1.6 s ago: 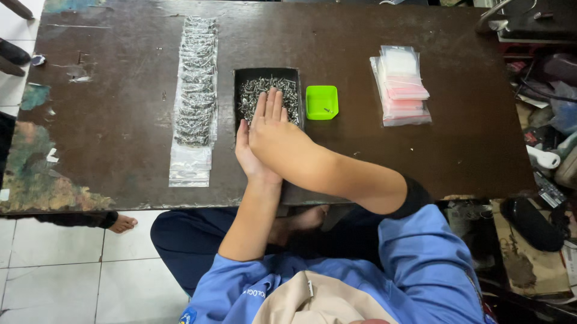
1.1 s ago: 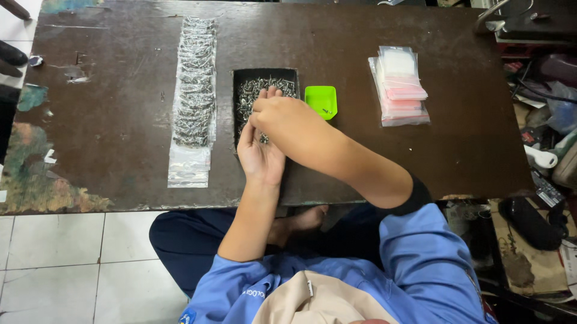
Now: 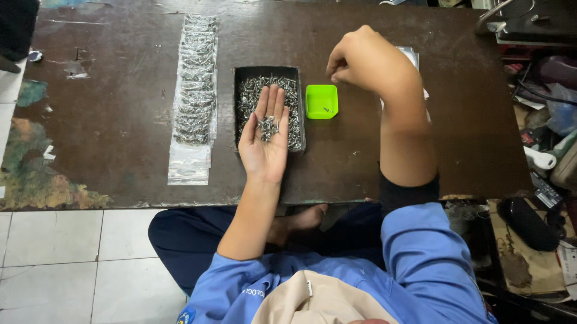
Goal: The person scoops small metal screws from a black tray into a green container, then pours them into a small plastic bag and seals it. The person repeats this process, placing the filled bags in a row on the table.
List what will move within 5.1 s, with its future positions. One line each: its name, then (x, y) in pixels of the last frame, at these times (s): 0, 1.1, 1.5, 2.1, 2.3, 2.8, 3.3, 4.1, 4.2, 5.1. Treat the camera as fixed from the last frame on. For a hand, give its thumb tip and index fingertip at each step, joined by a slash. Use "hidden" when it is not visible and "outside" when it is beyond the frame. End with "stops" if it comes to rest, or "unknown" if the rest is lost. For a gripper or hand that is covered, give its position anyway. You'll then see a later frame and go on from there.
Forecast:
left hand: (255, 114)/(266, 90) (255, 114)/(266, 91) (254, 113)/(267, 90) (253, 114)/(266, 90) (253, 114)/(267, 90) (253, 114)/(265, 90) (244, 108)/(260, 91) (249, 104)/(258, 101) (248, 104)/(258, 101) (254, 114)/(267, 91)
right hand: (343, 75)/(333, 77) (343, 71)/(333, 75) (345, 72)/(333, 76) (343, 75)/(326, 74) (339, 75)/(324, 73) (320, 82)/(305, 76) (266, 121)/(257, 120) (267, 127)/(265, 127) (266, 127)/(263, 127) (348, 73)/(340, 76)

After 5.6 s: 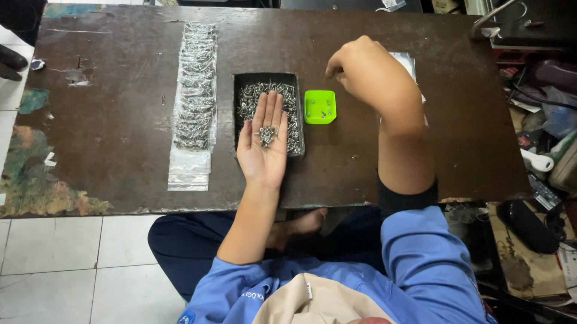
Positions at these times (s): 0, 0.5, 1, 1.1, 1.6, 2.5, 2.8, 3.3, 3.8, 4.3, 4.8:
left hand: (250, 120)/(264, 96) (250, 120)/(265, 96) (250, 120)/(265, 96) (250, 120)/(265, 96) (250, 119)/(265, 96) (241, 111)/(255, 96) (240, 112)/(251, 99) (244, 113)/(255, 98) (248, 121)/(258, 98) stops
right hand: (345, 74)/(330, 78) (343, 75)/(329, 71) (340, 78)/(332, 81) (338, 77)/(332, 78) (337, 74)/(329, 76) (248, 121)/(249, 98) (265, 119)/(259, 117) (270, 119)/(265, 120) (271, 121)/(270, 126) (343, 81)/(333, 82) (346, 75)/(327, 72)

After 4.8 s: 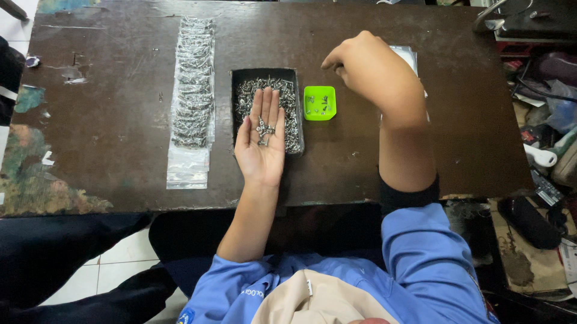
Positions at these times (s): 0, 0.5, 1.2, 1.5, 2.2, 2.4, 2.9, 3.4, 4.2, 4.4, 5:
left hand: (250, 117)/(260, 92) (249, 117)/(260, 93) (249, 117)/(259, 93) (243, 117)/(253, 98) (238, 112)/(253, 96) (240, 119)/(253, 100) stops
right hand: (345, 69)/(326, 66) (346, 78)/(332, 83) (329, 78)/(324, 69) (286, 116)/(232, 99) (263, 112)/(258, 98) (267, 117)/(260, 117) (348, 74)/(332, 80) (345, 71)/(329, 71) (345, 70)/(324, 71) (345, 71)/(321, 71) (338, 72)/(319, 67)

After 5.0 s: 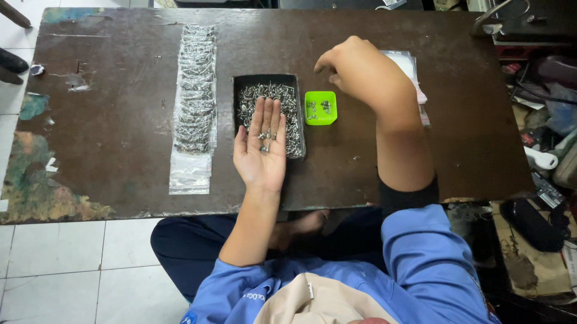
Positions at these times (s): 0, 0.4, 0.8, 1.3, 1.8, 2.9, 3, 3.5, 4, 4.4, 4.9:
handful of small metal screws: (266, 140) (266, 140) (267, 140) (269, 142) hidden (273, 145) (273, 145) (274, 145) (274, 146) (274, 150) (273, 155)
left hand: (245, 125)/(261, 101) (246, 125)/(263, 103) (246, 126)/(261, 103) (246, 127)/(263, 105) (241, 128)/(253, 109) (250, 131)/(271, 107) (248, 131)/(271, 107) (248, 131)/(270, 107) (248, 129)/(270, 105) (246, 132)/(265, 105) (252, 133)/(271, 107)
right hand: (339, 78)/(319, 73) (336, 78)/(318, 75) (335, 83)/(314, 77) (316, 91)/(309, 79) (264, 142)/(249, 127) (336, 78)/(332, 73) (338, 80)/(333, 74) (336, 77)/(332, 72) (299, 103)/(288, 85) (281, 159)/(266, 144) (279, 145)/(276, 145)

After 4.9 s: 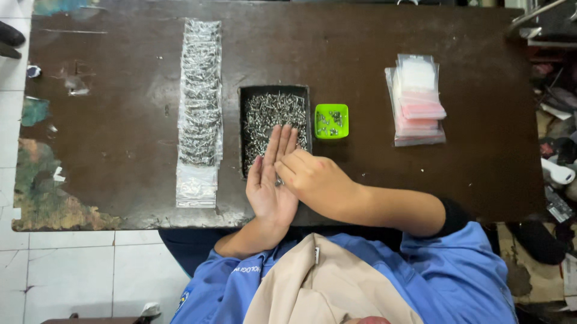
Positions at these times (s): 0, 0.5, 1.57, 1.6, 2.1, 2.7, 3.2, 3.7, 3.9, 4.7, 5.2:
left hand: (259, 158)/(279, 129) (259, 159)/(278, 131) (257, 160)/(275, 133) (257, 160)/(275, 133) (256, 159)/(276, 133) (256, 159)/(276, 133) (259, 158)/(279, 132) (254, 160)/(267, 128) (257, 156)/(267, 127) (254, 152)/(270, 127) (266, 132)/(286, 110)
right hand: (286, 172)/(283, 171) (289, 174)/(290, 179) (355, 110)/(357, 108) (355, 110)/(357, 108) (352, 116)/(350, 112) (350, 112)/(349, 113) (340, 116)/(342, 116) (288, 180)/(274, 161) (288, 180)/(275, 164) (268, 191)/(264, 177) (285, 154)/(278, 150)

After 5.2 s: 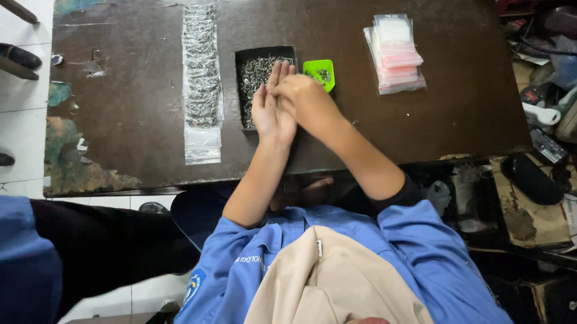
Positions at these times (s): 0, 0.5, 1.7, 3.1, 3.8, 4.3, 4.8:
left hand: (262, 85)/(278, 64) (259, 86)/(275, 66) (259, 88)/(275, 68) (242, 96)/(262, 71) (246, 93)/(264, 67) (241, 95)/(261, 67) (245, 92)/(261, 67)
right hand: (280, 101)/(273, 96) (314, 62)/(311, 56) (323, 67)/(315, 62) (278, 102)/(273, 102) (281, 102)/(275, 100) (286, 104)/(285, 100) (320, 68)/(318, 67)

